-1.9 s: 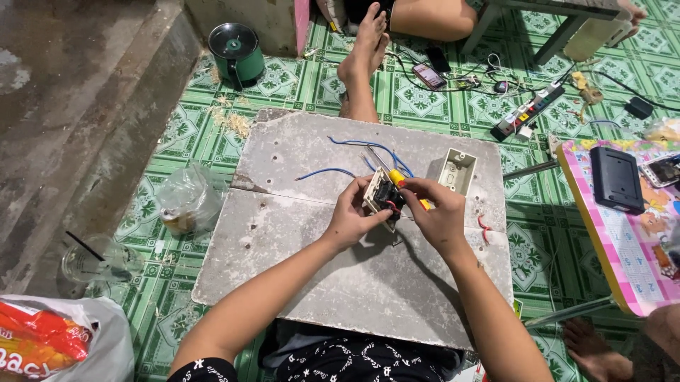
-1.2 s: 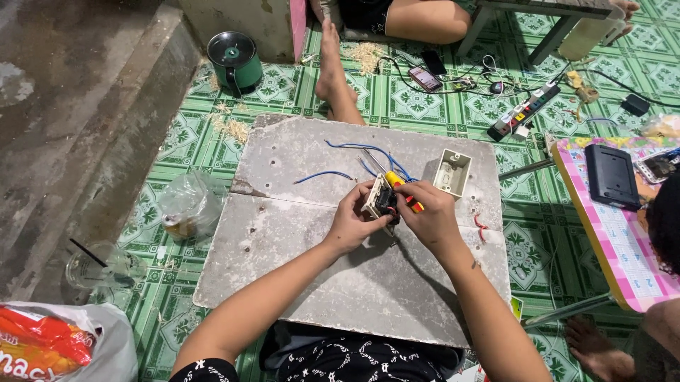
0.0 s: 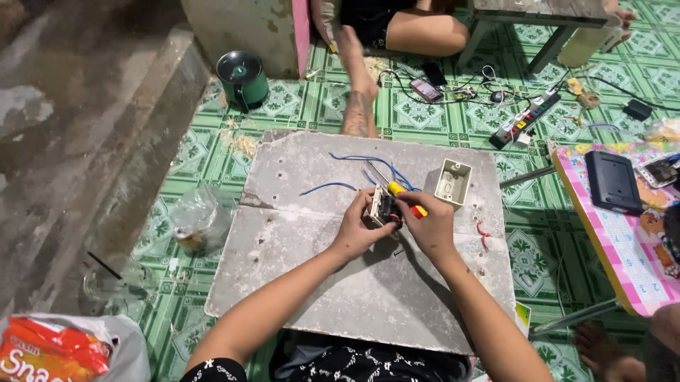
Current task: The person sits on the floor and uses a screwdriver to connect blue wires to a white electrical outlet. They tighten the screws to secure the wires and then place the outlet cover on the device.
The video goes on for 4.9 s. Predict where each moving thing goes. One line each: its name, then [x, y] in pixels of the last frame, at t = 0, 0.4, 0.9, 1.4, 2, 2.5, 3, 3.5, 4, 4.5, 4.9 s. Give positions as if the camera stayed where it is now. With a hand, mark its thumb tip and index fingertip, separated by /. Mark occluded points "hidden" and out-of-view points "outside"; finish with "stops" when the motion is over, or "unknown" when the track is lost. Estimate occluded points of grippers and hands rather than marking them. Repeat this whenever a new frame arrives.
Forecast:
white electrical outlet: [384, 209] [378, 206] [382, 210] [379, 206] [344, 175] [343, 179] [327, 176] [343, 189] [349, 194] [364, 211] [365, 213]
left hand: [396, 225]/[368, 216] [394, 223]/[370, 209] [395, 226]/[372, 214] [389, 219]/[368, 207] [333, 172]/[333, 168] [331, 168]/[341, 169] [323, 168]/[324, 163] [345, 180]/[344, 172] [348, 190]/[347, 176] [372, 227]/[372, 203] [372, 230]/[372, 208]
right hand: [399, 202]/[397, 194] [395, 200]/[394, 196] [397, 203]/[392, 201] [402, 202]/[388, 193] [402, 208]/[396, 200] [402, 207]/[398, 199] [379, 210]/[379, 203] [363, 187]/[360, 185] [374, 187]/[372, 180] [388, 194]/[383, 190] [385, 216]/[382, 212]

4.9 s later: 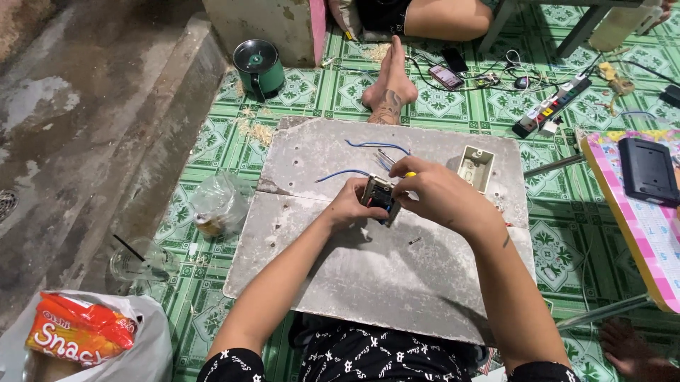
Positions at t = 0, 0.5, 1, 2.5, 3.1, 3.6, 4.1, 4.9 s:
white electrical outlet: [380, 199] [381, 200] [384, 198] [384, 199] [388, 217] stops
green-handled screwdriver: hidden hidden hidden [429, 160] [419, 181] [411, 185] stops
left hand: [387, 217]/[388, 195] [388, 216]/[388, 194] [389, 213]/[387, 195] [392, 214]/[390, 193] [393, 248]/[402, 215] [385, 243]/[397, 214] [385, 239]/[396, 209] [385, 239]/[395, 208]
right hand: [402, 201]/[399, 198] [397, 203]/[396, 201] [411, 189]/[406, 186] [416, 165]/[413, 159] [409, 181]/[400, 175] [402, 187]/[395, 181] [402, 184]/[395, 179] [404, 181]/[396, 178]

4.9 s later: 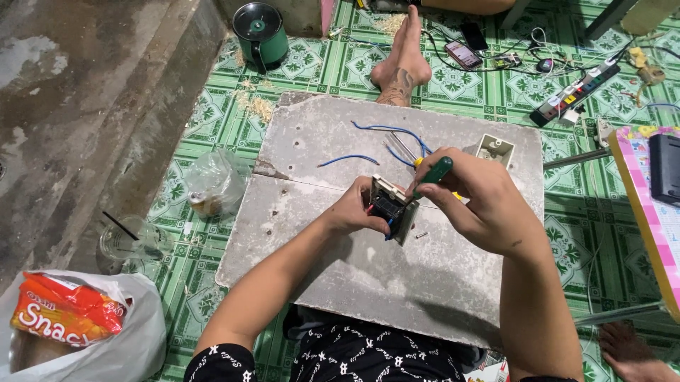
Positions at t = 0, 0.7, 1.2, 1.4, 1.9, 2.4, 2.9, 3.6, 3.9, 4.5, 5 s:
left hand: [390, 237]/[403, 202] [390, 232]/[407, 201] [389, 231]/[409, 198] [389, 231]/[408, 200] [391, 230]/[408, 198] [391, 228]/[407, 197] [397, 229]/[403, 202] [396, 226]/[403, 199] [398, 222]/[402, 198] [399, 217]/[401, 195] [397, 216]/[399, 191]
right hand: [419, 180]/[410, 175] [431, 177]/[417, 142] [421, 180]/[422, 154] [433, 166]/[417, 145] [417, 189]/[419, 152] [414, 187]/[419, 148] [419, 170]/[417, 145] [425, 163]/[425, 140] [421, 163]/[423, 140] [429, 160]/[423, 135] [434, 156]/[428, 120]

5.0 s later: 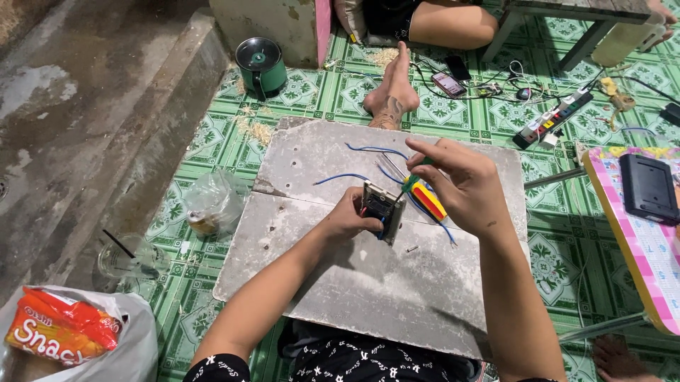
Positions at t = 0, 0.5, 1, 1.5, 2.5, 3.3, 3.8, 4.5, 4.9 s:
right hand: [418, 169]/[411, 138] [415, 170]/[403, 139] [420, 165]/[409, 135] [424, 174]/[400, 147] [429, 172]/[405, 151] [425, 172]/[402, 157] [420, 179]/[399, 161] [416, 179]/[398, 140] [418, 183]/[398, 151]

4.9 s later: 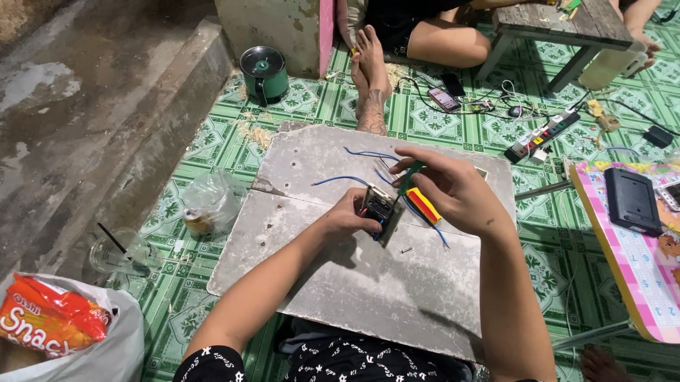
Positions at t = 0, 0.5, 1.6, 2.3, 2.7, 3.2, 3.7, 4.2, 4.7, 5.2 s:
white electrical outlet: [379, 213] [370, 229] [369, 238] stops
green-handled screwdriver: [407, 179] [420, 232] [417, 246] [415, 245] [414, 247] stops
left hand: [385, 229]/[390, 208] [375, 236]/[391, 212] [374, 254]/[393, 228] [377, 252]/[392, 228] stops
right hand: [414, 180]/[396, 149] [428, 239]/[417, 226] [418, 250]/[413, 243] [417, 249]/[410, 243] [419, 247]/[409, 243] [416, 250]/[408, 248] [417, 253]/[410, 247] [413, 247]/[407, 257] [414, 251]/[410, 258] [412, 253]/[408, 259]

